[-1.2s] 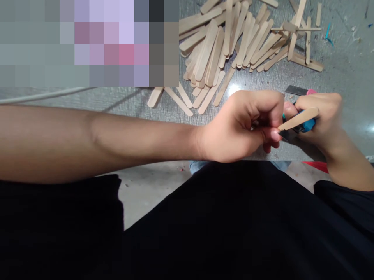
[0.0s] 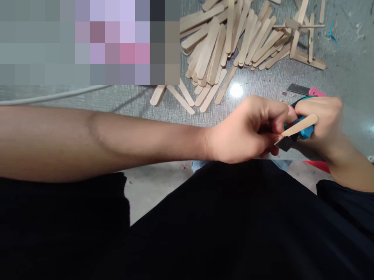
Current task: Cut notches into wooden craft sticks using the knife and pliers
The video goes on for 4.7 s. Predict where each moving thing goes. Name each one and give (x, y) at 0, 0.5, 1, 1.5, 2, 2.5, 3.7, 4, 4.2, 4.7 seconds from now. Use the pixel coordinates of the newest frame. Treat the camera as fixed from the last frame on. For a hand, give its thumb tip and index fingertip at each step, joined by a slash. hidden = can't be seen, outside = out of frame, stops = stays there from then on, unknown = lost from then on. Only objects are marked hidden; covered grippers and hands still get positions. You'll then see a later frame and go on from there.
wooden craft stick: (298, 127) (284, 81) (273, 74) (272, 69) (264, 41) (278, 63) (284, 72) (285, 71) (285, 71) (280, 79)
blue utility knife: (303, 131) (334, 77) (324, 78) (325, 85) stops
teal-handled needle-nose pliers: (296, 106) (296, 106) (296, 106) (286, 123) (317, 100) (306, 103) (306, 105) (305, 106) (305, 107) (302, 110)
left hand: (289, 153)/(269, 142) (301, 100)/(259, 102) (286, 89)/(254, 94) (281, 86)/(252, 93) (275, 58)/(244, 70) (277, 80)/(260, 90) (273, 91)/(270, 93) (274, 89)/(271, 92) (273, 90)/(270, 92) (279, 89)/(264, 98)
right hand: (283, 111)/(311, 130) (303, 80)/(325, 84) (314, 84)/(319, 72) (275, 134)/(277, 111) (299, 112)/(289, 92) (292, 118)/(281, 105) (293, 117)/(286, 106) (292, 117)/(284, 108) (291, 118)/(284, 108) (288, 121)/(282, 111)

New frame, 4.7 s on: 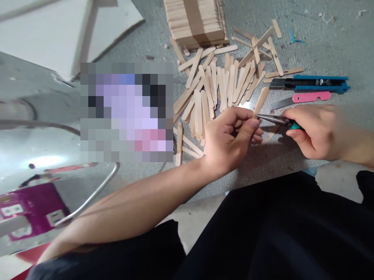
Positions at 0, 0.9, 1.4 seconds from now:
left hand: (260, 117)/(254, 124) (264, 119)/(247, 129) (267, 122)/(248, 130)

